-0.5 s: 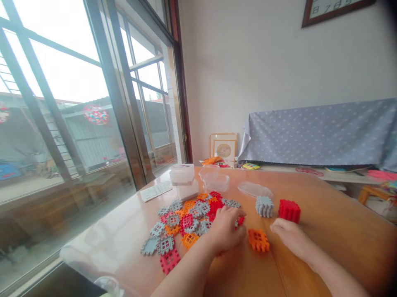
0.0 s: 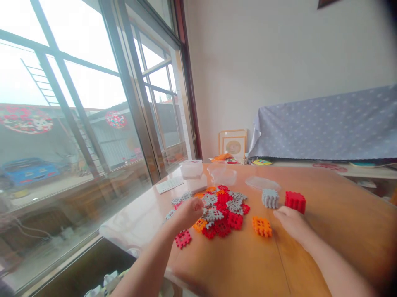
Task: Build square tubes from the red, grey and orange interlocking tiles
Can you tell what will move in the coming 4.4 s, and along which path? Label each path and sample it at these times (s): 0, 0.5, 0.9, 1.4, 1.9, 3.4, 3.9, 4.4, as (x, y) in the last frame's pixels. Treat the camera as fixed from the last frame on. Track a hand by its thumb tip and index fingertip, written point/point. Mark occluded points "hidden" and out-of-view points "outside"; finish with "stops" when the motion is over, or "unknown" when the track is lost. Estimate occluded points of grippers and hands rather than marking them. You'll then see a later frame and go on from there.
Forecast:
orange lattice tile: (200, 225) (198, 222) (198, 215) (202, 202) (219, 205) hidden (259, 219) (260, 221)
left hand: (202, 212)/(204, 210) (200, 226)/(200, 226) (198, 219)/(199, 217) (200, 207)/(201, 209) (219, 208)/(218, 207) unknown

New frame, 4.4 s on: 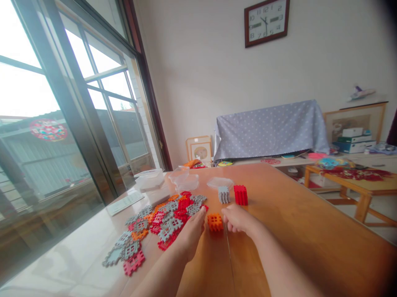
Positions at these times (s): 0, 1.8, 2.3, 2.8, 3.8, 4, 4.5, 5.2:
orange window tile: (173, 198) hidden hidden (178, 197) (205, 199) (204, 202) (204, 202) (211, 212)
left hand: (205, 209)/(212, 214) (179, 197)/(179, 197) (184, 201)/(184, 198) (176, 196)/(175, 194) (201, 205)/(199, 195) (204, 205)/(203, 199) (199, 201)/(195, 202) (200, 204)/(197, 204)
right hand: (222, 212)/(225, 221) (222, 201)/(224, 212) (222, 198)/(224, 209) (222, 198)/(225, 209) (213, 199)/(212, 199) (212, 202)/(211, 198) (210, 212)/(211, 199) (219, 219)/(214, 207)

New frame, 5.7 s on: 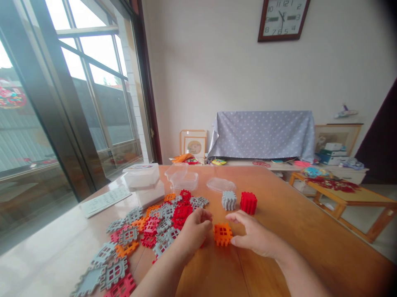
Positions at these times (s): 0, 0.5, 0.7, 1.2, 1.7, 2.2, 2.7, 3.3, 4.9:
left hand: (214, 226)/(212, 220) (220, 244)/(220, 228) (218, 243)/(220, 228) (217, 243)/(219, 232) (199, 223)/(203, 213) (168, 216)/(163, 208) (178, 207)/(173, 199) (157, 213)/(155, 210) unknown
right hand: (236, 240)/(227, 220) (233, 240)/(228, 225) (234, 240)/(228, 224) (233, 241)/(228, 227) (236, 227)/(232, 220) (235, 220)/(232, 218) (234, 217)/(233, 217) (235, 216)/(233, 218) (235, 213)/(233, 211)

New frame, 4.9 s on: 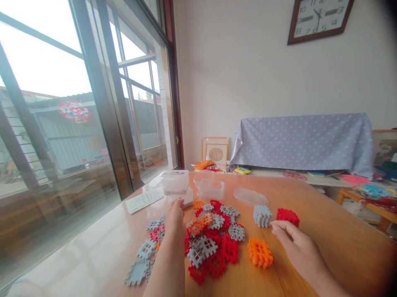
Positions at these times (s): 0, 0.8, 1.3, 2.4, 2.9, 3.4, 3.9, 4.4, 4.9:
orange window tile: (162, 248) (162, 248) (162, 248) (179, 230) (178, 227) (206, 231) (209, 228) (215, 226) (220, 225)
right hand: (275, 230)/(271, 227) (194, 211)/(196, 209) unknown

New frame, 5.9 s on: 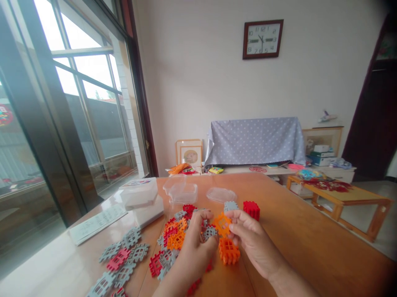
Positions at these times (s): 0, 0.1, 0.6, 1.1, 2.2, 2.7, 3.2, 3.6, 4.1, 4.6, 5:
orange window tile: (223, 224) (223, 225) (218, 231) (213, 224) (229, 243) (229, 246) (229, 246) (229, 246) hidden hidden hidden
orange window tile: hidden hidden hidden hidden (196, 236) (194, 234) (190, 227) (200, 221) (213, 231) (213, 234) (217, 227)
left hand: (215, 238)/(215, 220) (212, 233)/(211, 218) (214, 226)/(212, 223) (211, 227)/(202, 226) (197, 219)/(195, 223) (193, 234)/(192, 227) (193, 228)/(193, 230) (202, 224)/(201, 219) (216, 234)/(212, 225) (213, 232)/(207, 232) (214, 227)/(207, 230)
right hand: (231, 226)/(227, 217) (231, 225)/(227, 213) (225, 231)/(218, 221) (220, 238)/(219, 216) (239, 254)/(227, 235) (235, 239)/(229, 225) (231, 235)/(227, 224) (229, 235)/(224, 223) (223, 244)/(217, 220) (224, 237)/(219, 220) (221, 240)/(218, 220)

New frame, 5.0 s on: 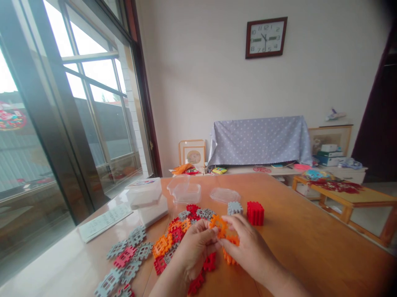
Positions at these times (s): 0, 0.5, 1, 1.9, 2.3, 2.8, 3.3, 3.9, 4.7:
orange window tile: (220, 227) (227, 229) (233, 241) (233, 247) (233, 247) (233, 247) (233, 247) hidden hidden
orange window tile: (180, 224) (180, 224) (180, 224) (181, 226) (186, 227) (191, 221) (228, 226) (231, 231) (235, 245)
left hand: (217, 227)/(210, 229) (221, 228)/(218, 234) (209, 220)/(209, 225) (181, 227)/(178, 217) (186, 236)/(189, 221) (196, 218)/(202, 213) (224, 234)/(221, 220) (225, 231)/(218, 225) (230, 257)/(225, 230)
right hand: (225, 239)/(222, 220) (231, 240)/(224, 219) (241, 251)/(230, 230) (234, 231)/(229, 224) (234, 228)/(230, 222) (234, 224)/(230, 218) (235, 223)/(231, 219) (235, 241)/(226, 216) (248, 260)/(233, 224)

